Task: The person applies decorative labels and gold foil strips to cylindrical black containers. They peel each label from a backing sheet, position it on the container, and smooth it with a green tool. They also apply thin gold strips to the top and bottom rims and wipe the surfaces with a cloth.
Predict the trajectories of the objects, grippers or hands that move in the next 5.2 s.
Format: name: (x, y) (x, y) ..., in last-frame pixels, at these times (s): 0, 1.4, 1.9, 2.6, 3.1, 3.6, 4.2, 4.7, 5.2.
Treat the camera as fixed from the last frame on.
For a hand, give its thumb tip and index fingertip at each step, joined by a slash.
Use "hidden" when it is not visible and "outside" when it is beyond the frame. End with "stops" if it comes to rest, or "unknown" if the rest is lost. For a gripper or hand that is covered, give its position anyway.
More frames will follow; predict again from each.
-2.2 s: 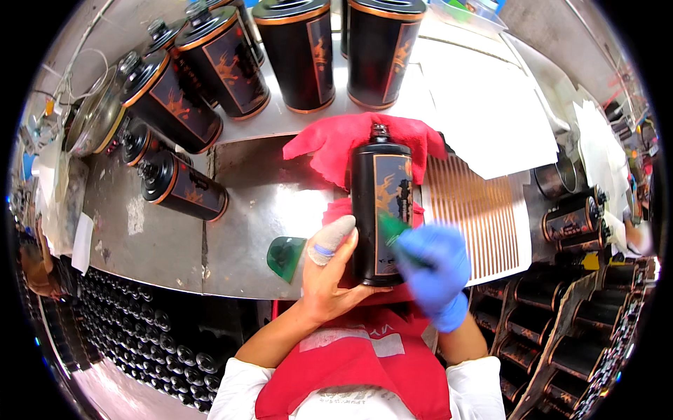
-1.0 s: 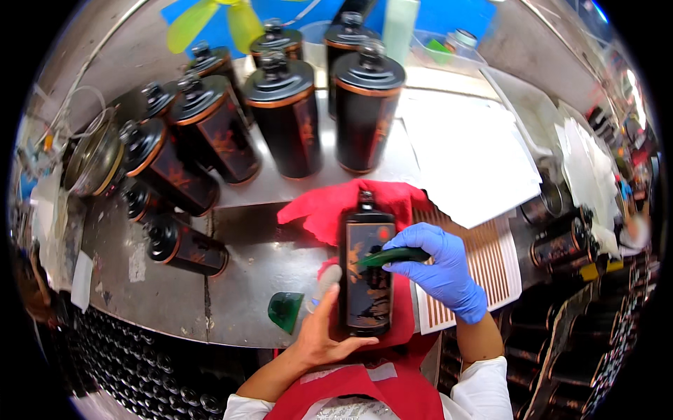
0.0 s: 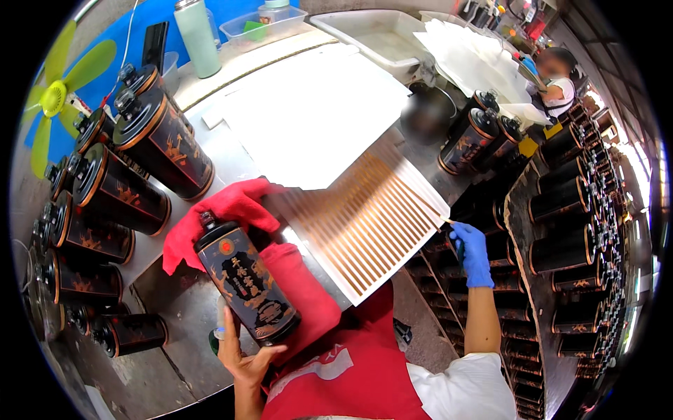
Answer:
green plastic squeegee: (461, 252) (384, 188) (380, 185) (378, 190) (373, 189) (342, 218) (303, 238) (287, 250) (286, 247)
thin gold foil strip: (446, 222) (262, 215) (263, 214) (266, 216) (270, 203) (249, 227) (226, 237) (215, 243) (215, 242)
left hand: (274, 338)/(227, 310) (202, 253)/(201, 251) (202, 251)/(201, 252) (204, 248)/(200, 255) (211, 272)/(198, 275) (295, 338)/(234, 302) (301, 344)/(239, 299) (311, 346)/(246, 297) (316, 332)/(269, 286)
right hand: (453, 224)/(450, 225) (346, 155)/(350, 158) (346, 153)/(349, 155) (344, 160)/(346, 162) (334, 159)/(338, 165) (300, 192)/(304, 194) (254, 216)/(261, 220) (234, 229)/(241, 232) (233, 226)/(244, 228)

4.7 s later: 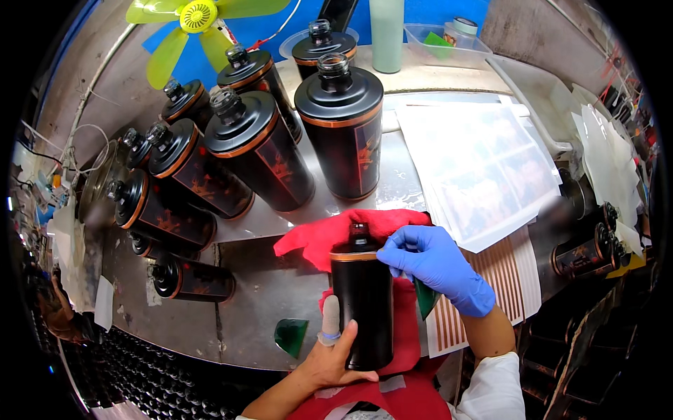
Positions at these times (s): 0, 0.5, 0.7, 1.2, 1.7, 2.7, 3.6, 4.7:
green plastic squeegee: (425, 297) (425, 294) (436, 293) (436, 313) (361, 252) (409, 264) (396, 262) (514, 334)
thin gold foil strip: (355, 256) (357, 254) (360, 255) (374, 254) (349, 245) (360, 246) (352, 248) (356, 237)
left hand: (383, 379)/(360, 319) (395, 370)/(387, 318) (370, 375)/(345, 312) (355, 253)/(313, 218) (405, 363)/(381, 304) (375, 371)/(346, 317) (381, 368)/(347, 314) (282, 319)/(274, 287)
right hand: (384, 254)/(387, 258) (385, 250)/(391, 254) (403, 249)/(407, 254) (438, 289)/(426, 285) (374, 255)/(379, 223) (410, 251)/(415, 231) (400, 249)/(407, 228) (526, 308)/(521, 314)

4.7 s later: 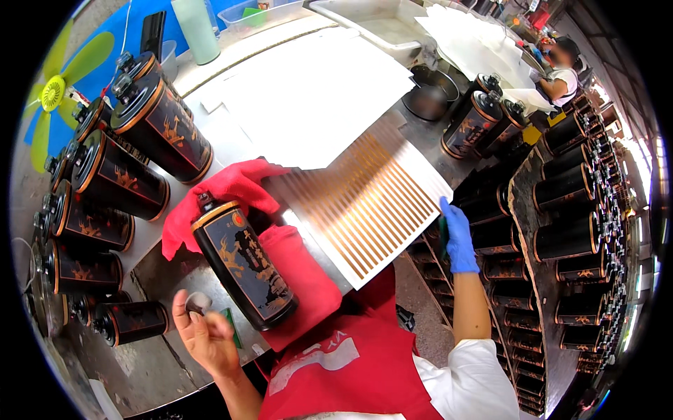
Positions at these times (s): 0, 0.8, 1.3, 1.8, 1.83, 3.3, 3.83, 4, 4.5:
green plastic squeegee: (443, 231) (425, 278) (414, 273) (430, 248) (430, 248) (406, 251) (370, 288) (362, 295) (355, 319)
thin gold foil strip: hidden (368, 241) (295, 299) (330, 283) (331, 283) (340, 275) (316, 294) (301, 311) (291, 317)
left hand: (193, 314)/(176, 290) (290, 322)/(220, 288) (246, 340)/(246, 338) (273, 325)/(270, 328) (274, 324)/(270, 327) (298, 302)/(277, 266) (312, 312)/(272, 271) (303, 317)/(240, 274) (294, 311)/(239, 268)
right hand: (439, 202)/(439, 210) (382, 240)/(387, 237) (364, 243)/(370, 239) (395, 226)/(400, 228) (395, 226)/(400, 227) (370, 236)/(376, 235) (331, 276)/(336, 273) (320, 283)/(325, 280) (314, 304)/(318, 301)

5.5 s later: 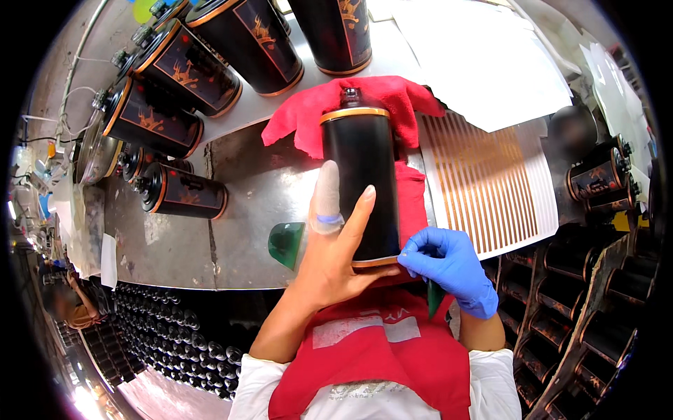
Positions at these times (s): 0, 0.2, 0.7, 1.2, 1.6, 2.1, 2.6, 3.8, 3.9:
green plastic squeegee: (434, 297) (437, 300) (452, 305) (443, 289) (440, 284) (431, 291) stops
thin gold foil strip: (375, 261) (372, 264) (391, 266) (395, 261) (372, 267) (378, 266) (381, 264) stops
left hand: (391, 276)/(357, 187) (352, 258)/(338, 194) (369, 265)/(349, 193) (404, 284)/(382, 202) (374, 272)/(333, 203) (367, 267)/(328, 196) (370, 256)/(328, 185) (369, 256)/(329, 184) (373, 261)/(329, 183)
right hand: (401, 258)/(403, 258) (403, 262)/(406, 261) (420, 267)/(423, 263) (410, 251)/(412, 251) (409, 249)/(410, 248) (401, 249)/(403, 248) (402, 247)/(406, 245) stops

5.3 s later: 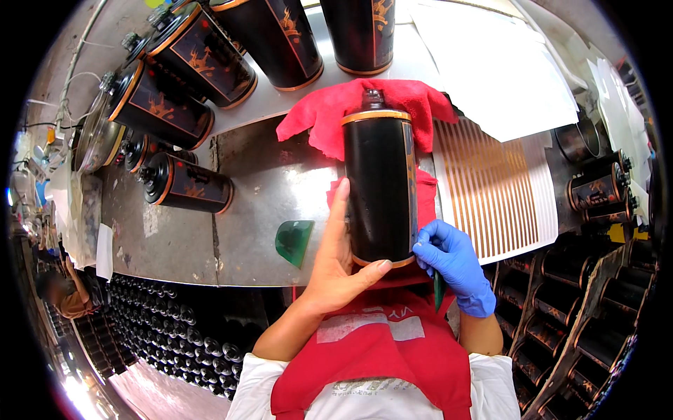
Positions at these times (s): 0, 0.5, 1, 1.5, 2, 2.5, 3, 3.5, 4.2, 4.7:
black bottle with decorative label: (380, 183) (378, 182) (377, 179) (368, 183) (362, 183) (363, 184) (361, 182) (362, 183) (382, 185) (393, 181)
green plastic squeegee: (439, 289) (467, 259) (421, 287) (436, 270) (421, 268) (421, 269) (417, 272) (412, 274) (474, 223) (441, 114)
thin gold foil strip: (395, 264) (383, 256) (376, 257) (369, 257) (364, 259) (368, 261) (368, 260) (363, 260) (385, 258) (419, 242)
left hand: (390, 263)/(344, 183) (400, 265)/(354, 183) (391, 256)/(406, 193) (366, 253)/(337, 188) (372, 256)/(336, 191) (371, 258)/(353, 194) (368, 258)/(363, 193) (374, 259)/(357, 189) (385, 254)/(350, 189) (375, 245)/(344, 195)
right hand: (413, 247)/(417, 246) (463, 251)/(473, 221) (424, 280)/(437, 253) (435, 258)/(444, 236) (426, 254)/(431, 233) (422, 256)/(429, 234) (418, 258)/(422, 236) (414, 259)/(421, 235) (475, 184)/(468, 179) (387, 92)/(399, 91)

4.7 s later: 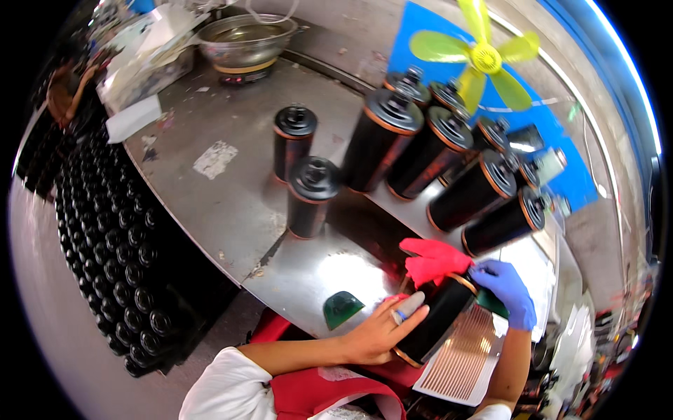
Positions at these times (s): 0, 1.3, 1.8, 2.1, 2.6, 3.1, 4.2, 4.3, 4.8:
black bottle with decorative label: (436, 318) (241, 162) stops
green plastic squeegee: (490, 303) (326, 311) (396, 360) (420, 375) (497, 363) (488, 334) (522, 358) (524, 359) (571, 343)
thin gold foil strip: (462, 282) (239, 146) (239, 146) (239, 146) (239, 146) (239, 146) (239, 146) (239, 146) hidden
thin gold foil strip: (409, 359) (245, 197) (245, 197) (245, 197) hidden hidden hidden hidden hidden
plain black bottle: hidden (169, 325) (415, 358) (439, 318) (433, 316) stops
translucent white cover sheet: (526, 268) (526, 268) (526, 268) (526, 268) (526, 268) (524, 286) (534, 301) (537, 304) (571, 301)
left hand: (403, 346)/(427, 312) (170, 325)/(163, 323) (447, 347)/(453, 342) (450, 303)/(466, 274) (422, 330)/(429, 281) (419, 329)/(424, 278) (418, 327)/(425, 276) (421, 327)/(428, 275) (422, 325)/(430, 275)
right hand: (478, 275)/(479, 276) (295, 263)/(290, 243) (393, 389)/(422, 339) (425, 346)/(433, 328) (494, 331)/(514, 311) (505, 307)/(508, 306) (545, 341)/(543, 344) (545, 336)/(547, 338) (582, 325)/(580, 317)

